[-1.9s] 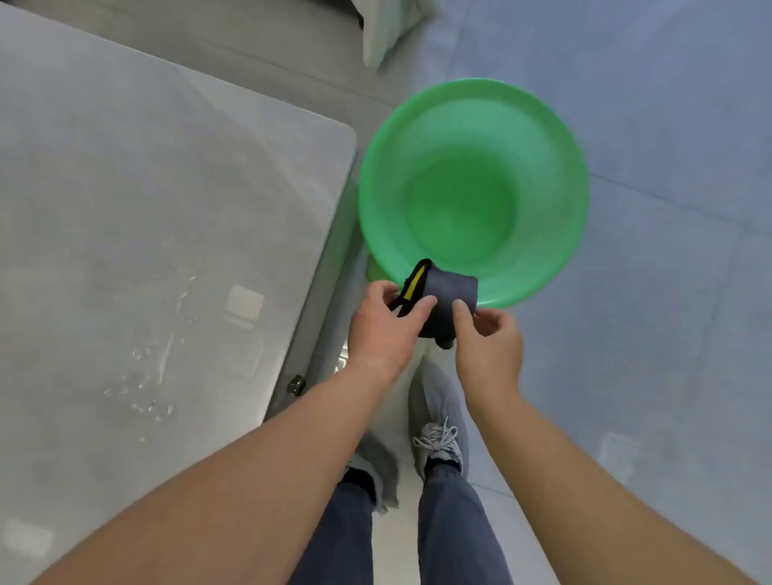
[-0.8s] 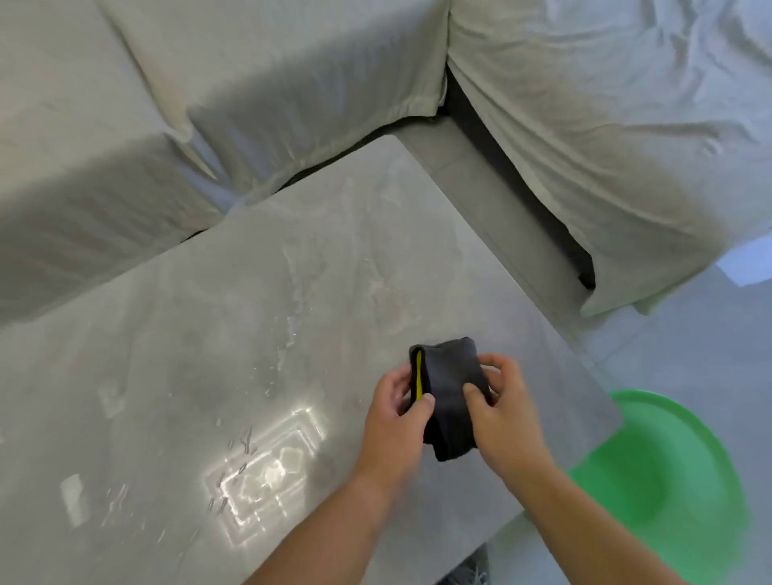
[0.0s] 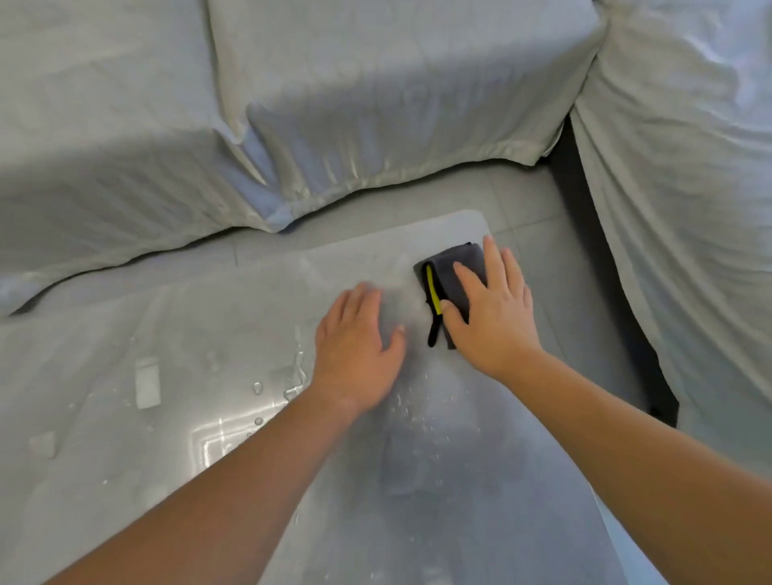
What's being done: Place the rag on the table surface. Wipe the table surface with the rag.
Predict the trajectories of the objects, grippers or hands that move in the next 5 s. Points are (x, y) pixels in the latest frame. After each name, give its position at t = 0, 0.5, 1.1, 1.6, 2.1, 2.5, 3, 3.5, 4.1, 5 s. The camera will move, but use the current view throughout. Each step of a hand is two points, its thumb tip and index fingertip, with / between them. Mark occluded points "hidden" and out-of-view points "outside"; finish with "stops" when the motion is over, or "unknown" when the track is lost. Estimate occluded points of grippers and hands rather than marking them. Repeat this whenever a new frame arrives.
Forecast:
dark gray folded rag with yellow stripe: (458, 289) (458, 240) (390, 307) (451, 254) (478, 268) (433, 282) (412, 308) (408, 402) (443, 389) (534, 421)
left hand: (400, 323)/(380, 286) (357, 342)/(340, 298) (342, 391)/(316, 351) (343, 394)/(317, 356) (358, 400)/(346, 367) (347, 417)/(344, 370) (360, 458)/(345, 407) (346, 505)/(336, 444) (367, 496)/(354, 434) (404, 515)/(382, 454)
right hand: (447, 299)/(458, 265) (430, 248)/(444, 206) (382, 332)/(368, 291) (436, 270)/(433, 231) (466, 282)/(470, 242) (415, 291)/(416, 253) (398, 334)/(389, 296) (407, 432)/(381, 395) (438, 411)/(420, 368) (508, 429)/(520, 384)

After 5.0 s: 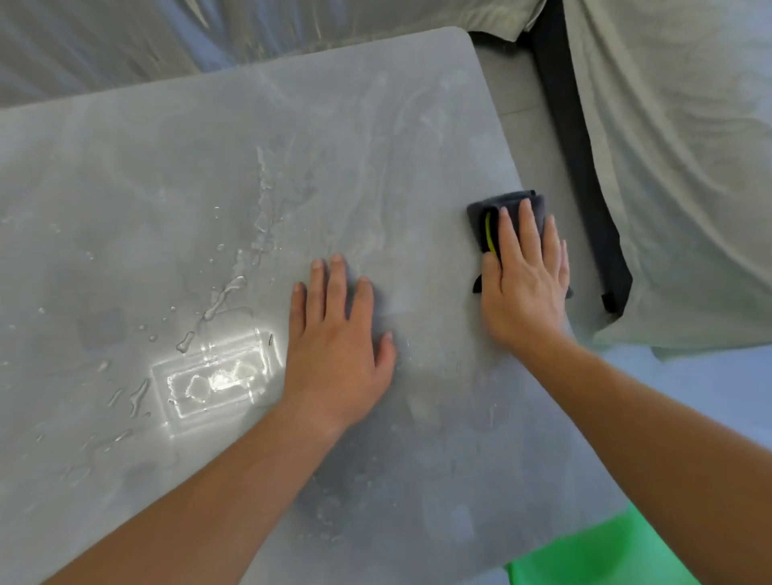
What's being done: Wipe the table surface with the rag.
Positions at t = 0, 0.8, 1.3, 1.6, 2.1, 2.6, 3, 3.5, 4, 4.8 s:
dark gray folded rag with yellow stripe: (516, 241) (427, 314) (444, 321) (464, 370) (550, 376) (575, 424) (496, 474) (458, 452) (434, 474) (367, 451)
left hand: (385, 330)/(360, 282) (365, 368)/(343, 315) (385, 397)/(352, 329) (411, 417)/(384, 349) (418, 415)/(390, 352) (397, 504)/(376, 434) (386, 519)/(368, 441) (345, 532)/(320, 460) (285, 522)/(274, 448) (269, 518)/(266, 450)
right hand: (491, 250)/(504, 209) (440, 343)/(397, 314) (444, 353)/(416, 315) (465, 401)/(438, 361) (531, 401)/(527, 352) (549, 437)/(561, 390) (472, 501)/(477, 444) (441, 478)/(443, 424) (409, 495)/(423, 440) (353, 481)/(346, 426)

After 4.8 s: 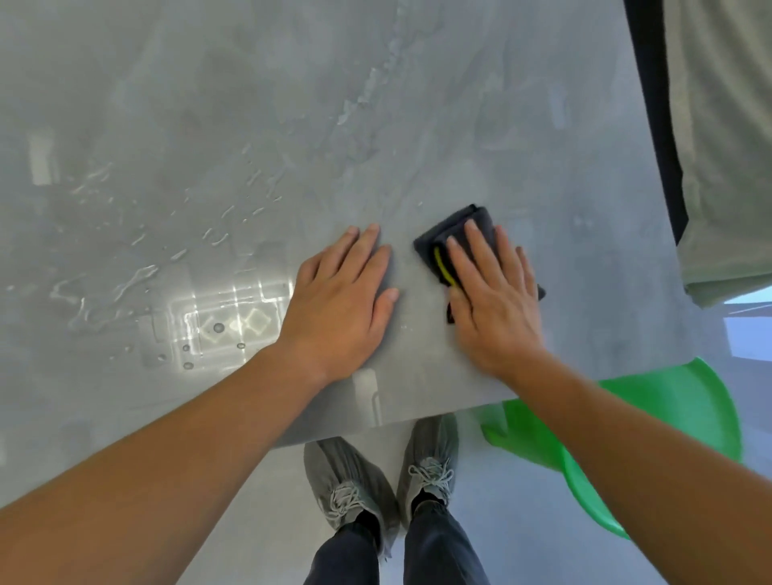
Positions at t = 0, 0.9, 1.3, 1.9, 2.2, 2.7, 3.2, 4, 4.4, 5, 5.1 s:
dark gray folded rag with yellow stripe: (472, 259) (473, 118) (456, 78) outside outside outside (389, 2) (368, 81) (381, 126) (407, 163) (440, 132)
left hand: (391, 285)/(382, 244) (365, 202)/(358, 170) (347, 138)/(339, 121) (341, 45)/(318, 23) (347, 35)/(319, 16) (347, 39)/(319, 9) (338, 38)/(318, 17) (306, 109)/(287, 75) (307, 163)/(298, 123) (316, 192)/(305, 145) (323, 220)/(311, 177)
right hand: (455, 286)/(454, 237) (456, 143)/(453, 91) (447, 110)/(435, 58) (444, 3)/outside outside outside (395, 34)/(366, 5) (359, 111)/(345, 69) (368, 153)/(359, 112) (403, 189)/(388, 149) (424, 153)/(422, 108)

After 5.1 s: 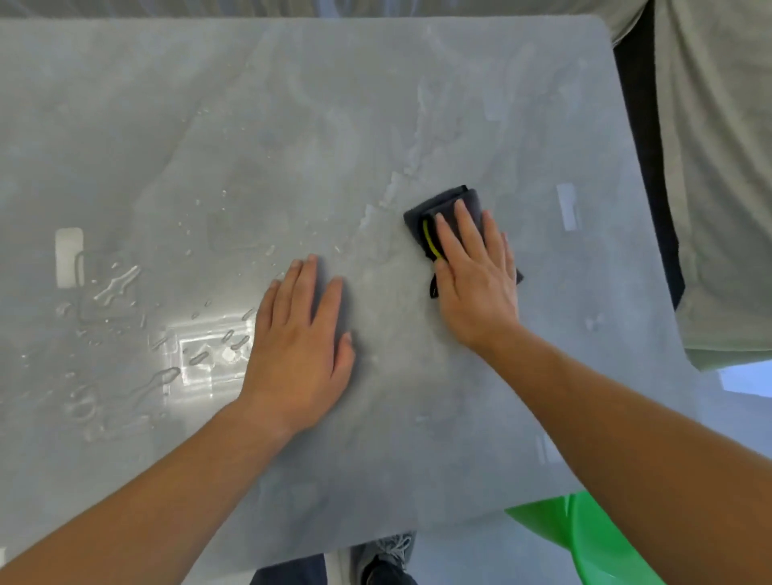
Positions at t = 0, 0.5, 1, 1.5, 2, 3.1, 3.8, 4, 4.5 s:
dark gray folded rag with yellow stripe: (458, 239) (466, 305) (458, 399) (414, 465) (356, 457) (390, 218) (354, 189) (391, 79) (348, 45)
left hand: (345, 330)/(333, 281) (351, 376)/(339, 324) (348, 406)/(334, 347) (337, 400)/(333, 346) (285, 362)/(287, 317) (261, 334)/(260, 276) (257, 159)/(242, 110) (252, 154)/(242, 118) (251, 151)/(242, 121)
right hand: (442, 258)/(441, 214) (451, 329)/(447, 283) (437, 429)/(436, 378) (390, 494)/(392, 441) (335, 489)/(331, 435) (370, 230)/(376, 188) (346, 219)/(331, 182) (371, 90)/(378, 53) (322, 62)/(330, 21)

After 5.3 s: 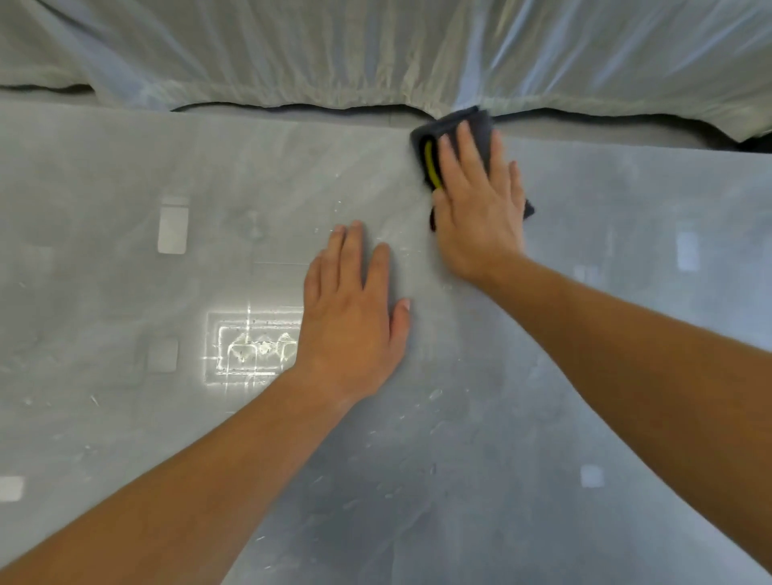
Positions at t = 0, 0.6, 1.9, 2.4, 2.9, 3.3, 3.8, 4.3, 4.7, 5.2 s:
dark gray folded rag with yellow stripe: (466, 168) (449, 210) (483, 333) (484, 401) (467, 481) (471, 527) outside outside outside outside
left hand: (399, 298)/(374, 250) (372, 306)/(363, 254) (357, 459)/(358, 389) (340, 522)/(340, 448) (343, 552)/(340, 475) outside/(328, 584) outside outside outside outside
right hand: (441, 189)/(449, 137) (442, 240)/(430, 194) (466, 358)/(463, 308) (462, 421)/(468, 369) (443, 509)/(445, 456) (447, 552)/(451, 499) outside outside outside outside/(301, 552)

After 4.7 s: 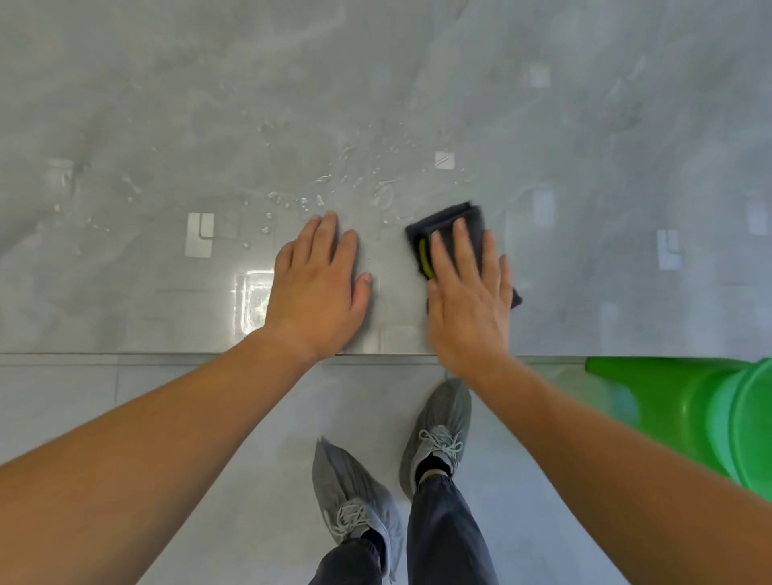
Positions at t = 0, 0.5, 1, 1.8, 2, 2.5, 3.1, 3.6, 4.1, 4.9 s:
dark gray folded rag with yellow stripe: (457, 258) (454, 221) (445, 174) (448, 80) (480, 32) outside outside outside outside (432, 72)
left hand: (364, 272)/(347, 234) (354, 260)/(344, 244) (359, 198)/(351, 178) (371, 96)/(359, 90) (367, 57)/(355, 66) (363, 15)/outside (359, 12)/outside (346, 18)/outside (349, 71)/(334, 44) (329, 171)/(309, 143)
right hand: (435, 281)/(440, 233) (434, 241)/(437, 197) (434, 204)/(424, 162) (435, 108)/(427, 69) (467, 57)/(461, 20) outside outside outside (423, 3)/outside (428, 96)/(414, 66)

